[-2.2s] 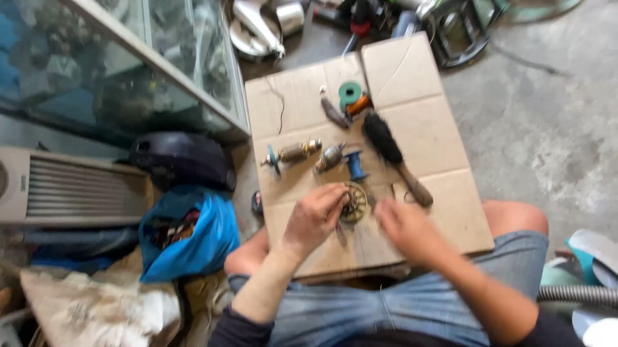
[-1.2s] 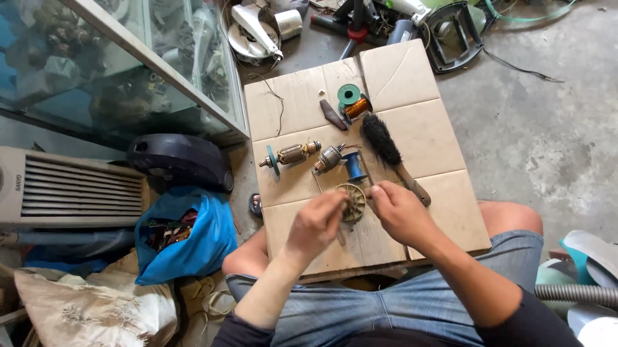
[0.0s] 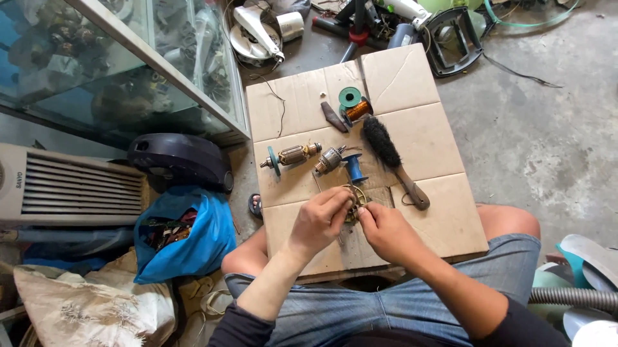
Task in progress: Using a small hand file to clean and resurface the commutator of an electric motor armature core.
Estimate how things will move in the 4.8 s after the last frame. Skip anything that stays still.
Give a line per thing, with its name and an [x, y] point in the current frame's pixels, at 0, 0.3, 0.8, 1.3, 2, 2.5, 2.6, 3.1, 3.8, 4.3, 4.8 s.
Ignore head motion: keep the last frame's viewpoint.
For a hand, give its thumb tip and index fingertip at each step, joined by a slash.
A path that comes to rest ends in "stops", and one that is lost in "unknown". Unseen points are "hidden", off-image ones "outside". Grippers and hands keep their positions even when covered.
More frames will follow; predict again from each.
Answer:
small hand file: [358, 202] [356, 199] [359, 217] [356, 204] [354, 205] [360, 214] [355, 202] [377, 181] [372, 204] [368, 233] [368, 234]
right hand: [360, 210]/[368, 227] [359, 208]/[366, 225] [358, 227]/[359, 243] [355, 214]/[360, 227] [355, 218]/[362, 229] [356, 224]/[361, 235] [358, 211]/[363, 223] [380, 189]/[374, 196] [372, 209]/[372, 213] [371, 226]/[365, 227] [373, 234]/[363, 232]

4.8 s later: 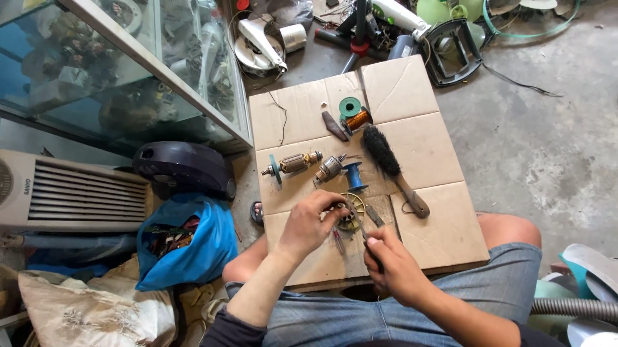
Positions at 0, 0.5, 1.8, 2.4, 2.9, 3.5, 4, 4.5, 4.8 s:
small hand file: [367, 241] [365, 226] [368, 242] [367, 210] [370, 224] [364, 235] [367, 223] [365, 239] [370, 210]
left hand: [346, 210]/[346, 201] [353, 218]/[351, 212] [350, 214]/[348, 208] [348, 216]/[353, 209] [349, 210]/[350, 201] stops
right hand: [372, 241]/[363, 239] [369, 224]/[361, 223] [371, 242]/[366, 243] [370, 202]/[366, 206] [378, 227]/[365, 211] [369, 237]/[358, 224] [372, 223]/[362, 211] [371, 240]/[360, 227] [377, 204]/[365, 194]

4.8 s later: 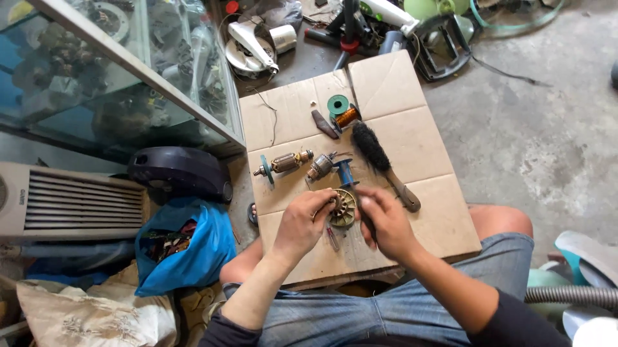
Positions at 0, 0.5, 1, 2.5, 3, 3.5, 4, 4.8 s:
small hand file: [359, 204] [351, 216] [359, 205] [350, 209] [358, 205] [361, 203] [363, 195] [359, 234]
right hand: [366, 198]/[354, 189] [356, 214]/[346, 208] [362, 202]/[353, 194] [358, 207]/[346, 200] [364, 201]/[352, 193] [365, 196]/[355, 186] [366, 190]/[358, 179] [366, 235]/[355, 223]

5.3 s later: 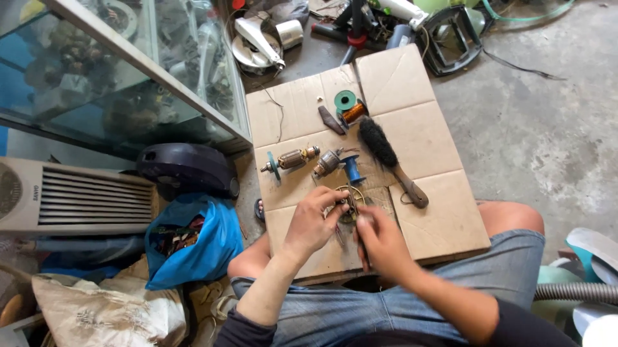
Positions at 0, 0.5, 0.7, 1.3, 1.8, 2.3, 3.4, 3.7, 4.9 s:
small hand file: [357, 223] [356, 212] [360, 232] [359, 231] [362, 233] [356, 210] [363, 237] [360, 229] [364, 236]
right hand: [361, 220]/[355, 208] [359, 215]/[351, 202] [363, 233]/[356, 222] [363, 231]/[355, 217] [365, 234]/[356, 219] [361, 211]/[353, 200] [362, 231]/[356, 218] [363, 226]/[354, 211] [364, 238]/[357, 224]

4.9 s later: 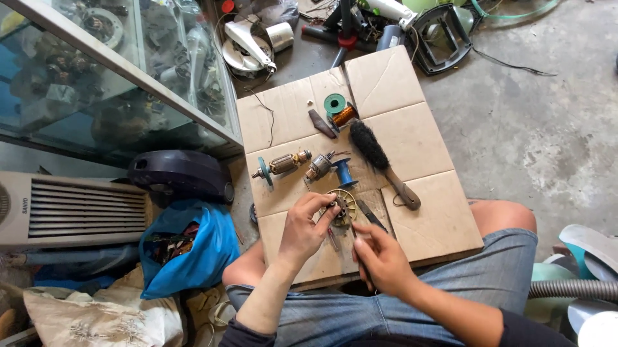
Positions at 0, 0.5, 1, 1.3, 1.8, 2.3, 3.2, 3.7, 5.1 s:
small hand file: [356, 241] [348, 221] [351, 240] [350, 234] [354, 238] [354, 229] [345, 229] [333, 240] [345, 224]
right hand: [356, 243]/[349, 229] [350, 217]/[342, 207] [356, 244]/[346, 228] [354, 232]/[345, 217] [356, 237]/[347, 221] [355, 232]/[349, 220] [345, 232]/[342, 219] [337, 240]/[338, 224] [341, 227]/[342, 214]

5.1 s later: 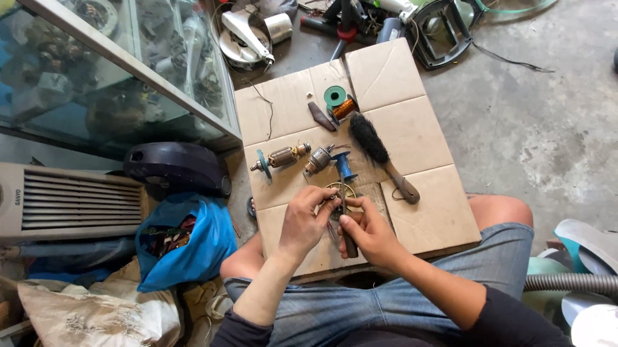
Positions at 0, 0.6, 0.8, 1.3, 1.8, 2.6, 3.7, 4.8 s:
small hand file: [346, 217] [349, 221] [354, 228] [349, 232] [348, 218] stops
right hand: [342, 219]/[343, 207] [351, 223]/[346, 209] [359, 230]/[349, 217] [346, 239]/[346, 226] [350, 219]/[343, 207] [353, 214]/[345, 201] [354, 210]/[343, 200] [350, 219]/[343, 208]

